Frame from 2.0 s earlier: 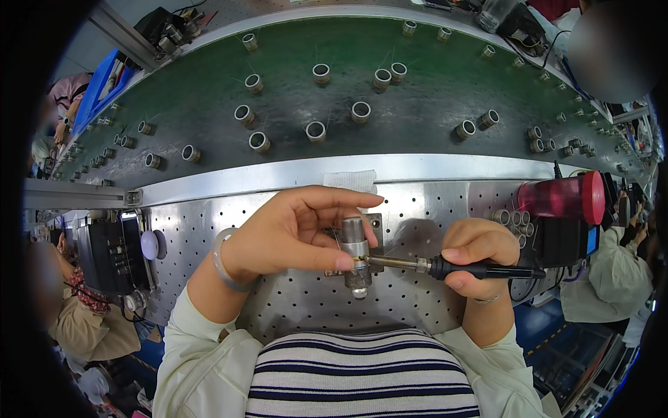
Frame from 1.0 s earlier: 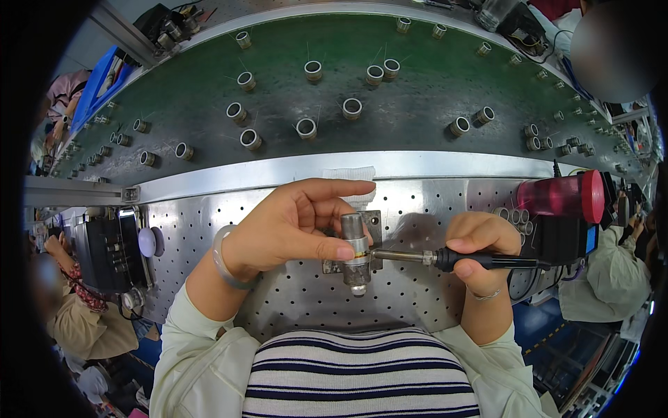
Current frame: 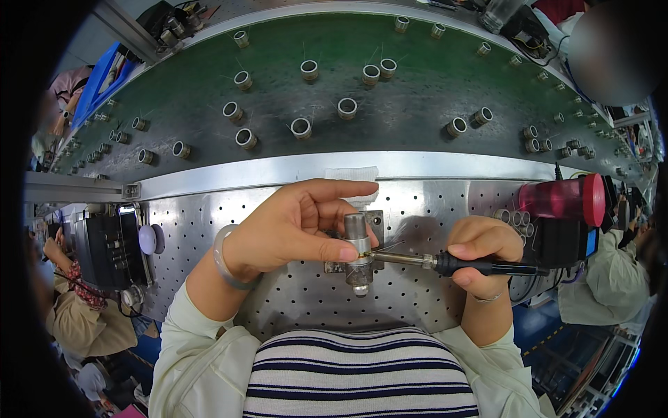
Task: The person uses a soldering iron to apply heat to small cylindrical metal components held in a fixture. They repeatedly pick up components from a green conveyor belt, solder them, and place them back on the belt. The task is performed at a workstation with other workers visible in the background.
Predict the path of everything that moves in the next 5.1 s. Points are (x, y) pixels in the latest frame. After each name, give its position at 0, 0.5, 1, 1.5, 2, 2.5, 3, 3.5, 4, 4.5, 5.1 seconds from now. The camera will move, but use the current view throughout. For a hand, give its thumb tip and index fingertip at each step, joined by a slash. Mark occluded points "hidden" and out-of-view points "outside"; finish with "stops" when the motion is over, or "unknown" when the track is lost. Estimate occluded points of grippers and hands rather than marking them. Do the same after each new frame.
black-handled soldering iron: (455, 264) (454, 268) (469, 253) (466, 238) (473, 239) (458, 263) (452, 265) (453, 267) (453, 267) (453, 267) (457, 261)
small metal cylinder with wires: (358, 248) (359, 249) (350, 231) (152, 124) stops
small metal cylinder with wires: (232, 111) (232, 111) (232, 111) (232, 111) (313, 173) (357, 248) stops
left hand: (354, 257)/(373, 191) (356, 258)/(373, 191) (349, 225)/(368, 163) (167, 114)/(157, 101) (296, 176)/(309, 151) (354, 257)/(377, 212) (353, 261)/(367, 233) (351, 268)/(346, 251) (346, 261)/(363, 232) (356, 258)/(380, 192) (350, 256)/(371, 188)
right hand: (444, 276)/(455, 251) (440, 278)/(453, 256) (477, 260)/(480, 238) (472, 242)/(475, 223) (477, 242)/(479, 224) (457, 269)/(463, 249) (445, 272)/(454, 252) (444, 277)/(455, 254) (441, 280)/(452, 255) (443, 278)/(453, 255) (449, 271)/(457, 246)

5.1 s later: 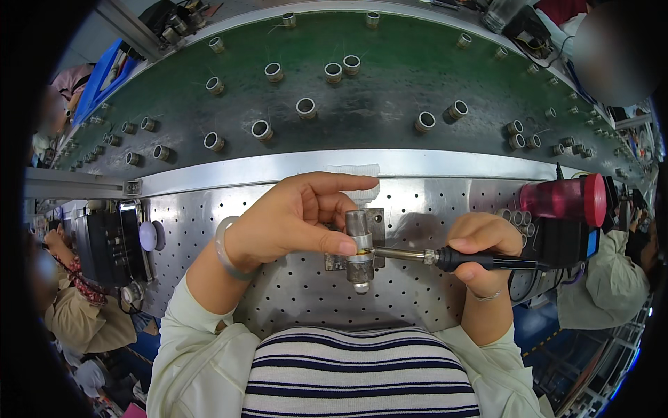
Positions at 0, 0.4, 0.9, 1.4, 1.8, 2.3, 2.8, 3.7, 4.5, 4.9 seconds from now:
black-handled soldering iron: (457, 259) (461, 258) (456, 261) (456, 261) (468, 256) (467, 242) (469, 237) (465, 253) (455, 260) (454, 264)
small metal cylinder with wires: (359, 245) (360, 244) (360, 245) (357, 244) (354, 244) (150, 116) stops
small metal cylinder with wires: (215, 86) (215, 86) (215, 86) (215, 86) (215, 86) (215, 86) (202, 80) (356, 245) (363, 246) (363, 245)
right hand: (449, 270)/(458, 244) (451, 268)/(460, 244) (447, 271)/(458, 249) (446, 273)/(457, 249) (469, 263)/(474, 240) (478, 248)/(477, 229) (476, 240)/(476, 225) (468, 258)/(472, 237) (449, 267)/(456, 248) (444, 273)/(454, 252)

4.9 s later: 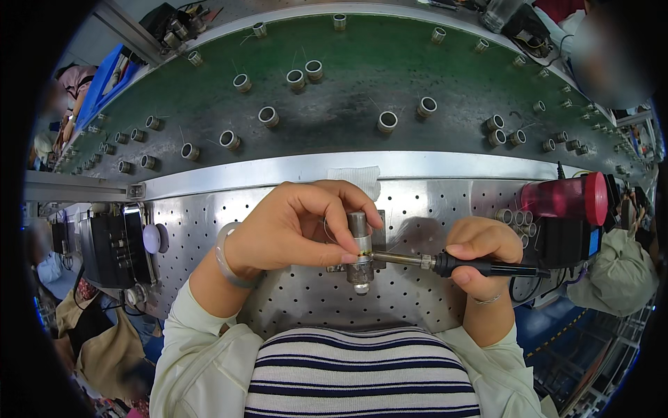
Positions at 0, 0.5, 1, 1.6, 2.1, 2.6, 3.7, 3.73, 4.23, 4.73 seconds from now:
black-handled soldering iron: (454, 264) (455, 264) (456, 263) (457, 257) (456, 263) (471, 254) (458, 262) (459, 263) (463, 260) (478, 245)
small metal cylinder with wires: (360, 247) (361, 247) (362, 246) (362, 245) (362, 245) (362, 246) (365, 244) (366, 244) (370, 244) (362, 212)
left hand: (351, 263)/(348, 252) (353, 263)/(348, 253) (353, 263)/(350, 250) (353, 251)/(381, 205) (358, 254)/(385, 193) (351, 246)/(380, 180) (359, 253)/(382, 187) (359, 253)/(382, 188) (368, 253)/(384, 189) (357, 216)/(377, 160)
right hand: (444, 273)/(454, 253) (444, 276)/(455, 252) (443, 277)/(454, 253) (446, 269)/(456, 245) (443, 276)/(454, 252) (465, 262)/(473, 241) (448, 273)/(460, 251) (448, 274)/(460, 251) (454, 271)/(463, 247) (485, 253)/(487, 232)

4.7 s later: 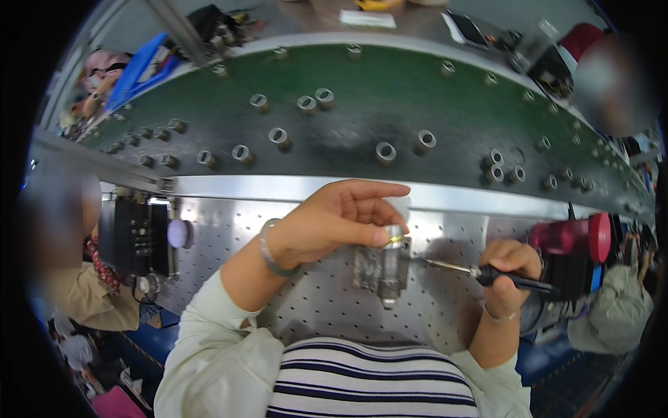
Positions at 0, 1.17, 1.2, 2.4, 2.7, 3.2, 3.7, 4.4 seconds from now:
black-handled soldering iron: (488, 276) (485, 267) (486, 267) (472, 288) (471, 288) (470, 291) (483, 286) (475, 286)
small metal cylinder with wires: (391, 237) (200, 118) stops
small metal cylinder with wires: (259, 102) (371, 229) (375, 229) (393, 265) stops
left hand: (385, 240)/(407, 191) (357, 221)/(377, 198) (368, 236)/(390, 214) (383, 279)/(383, 266) (382, 279)/(382, 268) (391, 265)/(412, 214) (384, 265)/(410, 206) (388, 271)/(407, 214)
right hand: (495, 283)/(498, 265) (489, 270)/(493, 255) (489, 270)/(492, 255) (464, 295)/(474, 277) (460, 296)/(471, 276) (458, 300)/(470, 282) (480, 291)/(488, 272) (466, 294)/(477, 274)

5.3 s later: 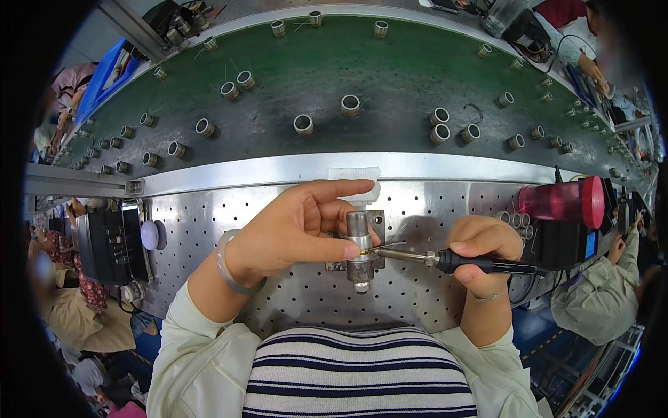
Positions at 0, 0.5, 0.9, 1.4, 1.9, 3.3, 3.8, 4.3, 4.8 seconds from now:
black-handled soldering iron: (456, 261) (468, 252) (469, 238) (471, 238) (472, 240) (458, 261) stops
small metal cylinder with wires: (359, 246) (355, 234) (154, 103) (153, 120) stops
small metal cylinder with wires: (230, 91) (230, 91) (230, 91) (216, 94) (353, 208) (368, 244) stops
left hand: (355, 254)/(372, 187) (352, 241)/(373, 181) (173, 102)/(164, 93) (224, 99)/(215, 83) (360, 199)/(350, 202) (357, 258)/(359, 245) (355, 260)/(356, 248) (357, 258)/(356, 248) (360, 246)/(388, 196)
right hand: (447, 273)/(456, 249) (471, 258)/(475, 237) (477, 243)/(478, 224) (476, 241)/(478, 225) (475, 244)/(478, 226) (451, 268)/(458, 249) (447, 275)/(457, 251) stops

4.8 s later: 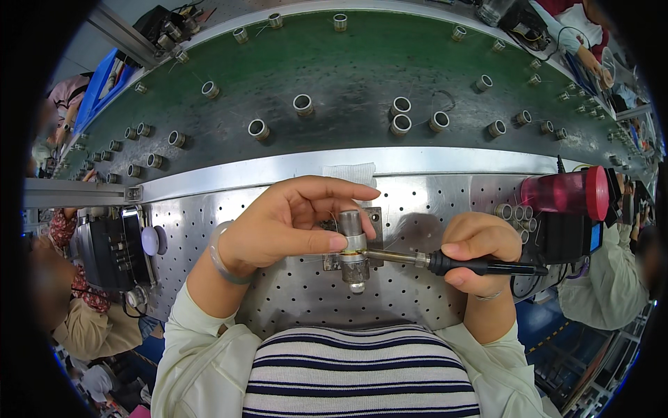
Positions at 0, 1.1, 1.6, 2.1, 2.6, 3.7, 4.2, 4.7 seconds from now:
black-handled soldering iron: (450, 263) (456, 253) (457, 255) (458, 258) (459, 258) (462, 257) (480, 234) (475, 223)
small metal cylinder with wires: (353, 246) (360, 243) (360, 243) (363, 242) (364, 242) (369, 241) (344, 169) (154, 120)
left hand: (346, 249)/(375, 195) (354, 253)/(372, 188) (354, 251)/(374, 188) (355, 250)/(375, 188) (358, 252)/(377, 186) (373, 252)/(382, 186) (332, 175)/(343, 124) (165, 109)/(152, 99)
right hand: (438, 276)/(448, 251) (448, 262)/(456, 241) (447, 267)/(458, 242) (448, 270)/(458, 246) (447, 271)/(459, 249) (454, 266)/(464, 246) (488, 239)/(490, 220) (482, 225)/(483, 211)

